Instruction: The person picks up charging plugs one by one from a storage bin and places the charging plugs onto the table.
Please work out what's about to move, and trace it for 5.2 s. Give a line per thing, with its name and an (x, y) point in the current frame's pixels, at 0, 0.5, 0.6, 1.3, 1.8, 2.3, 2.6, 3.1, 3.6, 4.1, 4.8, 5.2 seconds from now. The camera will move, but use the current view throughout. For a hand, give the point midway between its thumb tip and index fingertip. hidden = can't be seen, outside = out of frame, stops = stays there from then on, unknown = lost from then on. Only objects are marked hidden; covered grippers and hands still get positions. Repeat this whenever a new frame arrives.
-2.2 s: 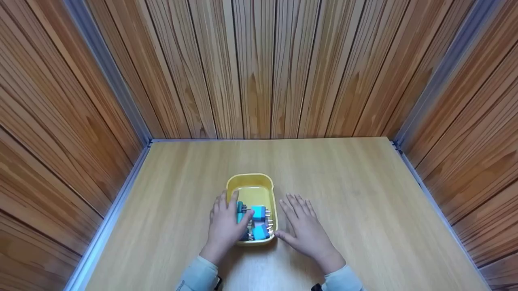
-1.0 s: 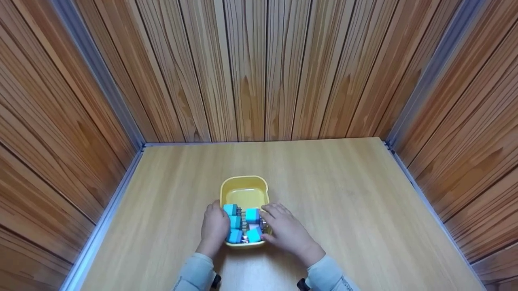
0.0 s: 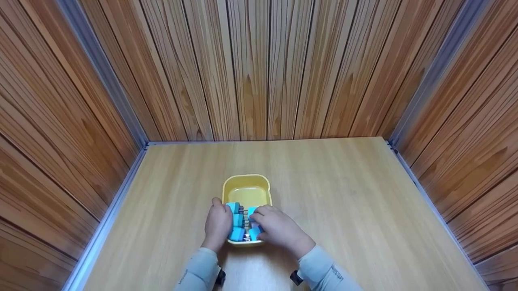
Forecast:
blue charging plug: (255, 234) (254, 234) (254, 234) (253, 233) (255, 232) (255, 227) (261, 223) (273, 218) (279, 211) (277, 199) (276, 194) (276, 194)
right hand: (257, 228) (256, 234) (256, 234) (257, 234) (256, 232) (255, 228) (261, 226) (272, 220) (278, 212) (277, 199) (277, 193) (279, 193)

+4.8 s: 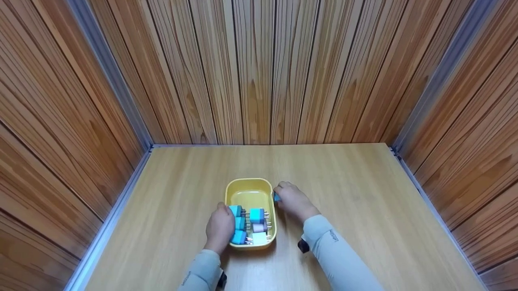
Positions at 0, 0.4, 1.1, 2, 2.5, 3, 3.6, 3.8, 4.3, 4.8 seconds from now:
right hand: (279, 197) (281, 197) (281, 196) (281, 196) (285, 193) (278, 194) (267, 201) (264, 203) (259, 207) (257, 211)

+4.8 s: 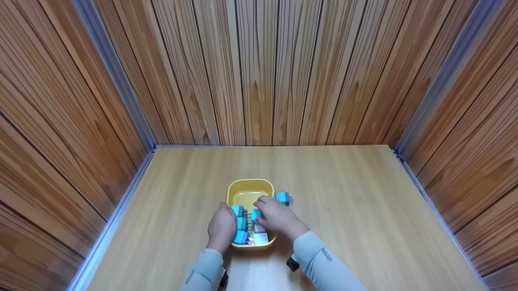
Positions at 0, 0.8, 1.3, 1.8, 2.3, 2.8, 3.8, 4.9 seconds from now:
blue charging plug: (256, 216) (256, 216) (256, 213) (259, 208) (264, 206) (268, 205) (275, 203) (280, 204)
right hand: (258, 211) (259, 215) (258, 212) (262, 208) (267, 205) (271, 204) (280, 202) (284, 203)

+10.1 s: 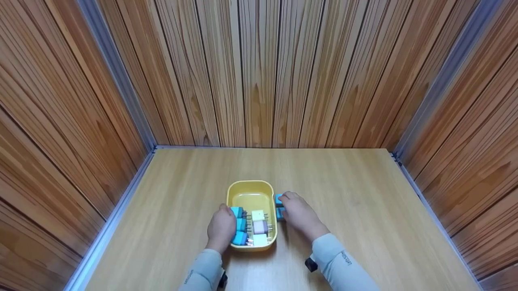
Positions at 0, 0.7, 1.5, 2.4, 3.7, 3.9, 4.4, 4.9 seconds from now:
right hand: (284, 204) (271, 202) (253, 207) (247, 212) (238, 212) stops

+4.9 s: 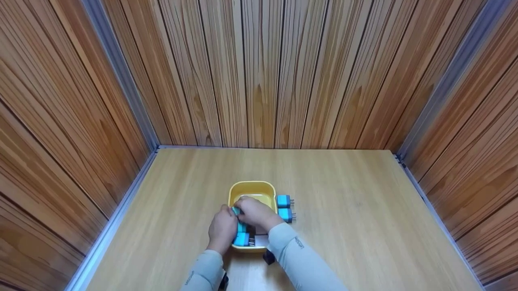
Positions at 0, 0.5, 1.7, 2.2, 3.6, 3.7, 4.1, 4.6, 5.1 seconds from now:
turquoise charging plug: (236, 211) (241, 212) (252, 210) (254, 212) (265, 214) (267, 214) (271, 215) (275, 217) (280, 217)
right hand: (239, 213) (246, 211) (255, 211) (258, 213) (268, 216) (270, 216) (275, 216) (279, 217) (281, 218)

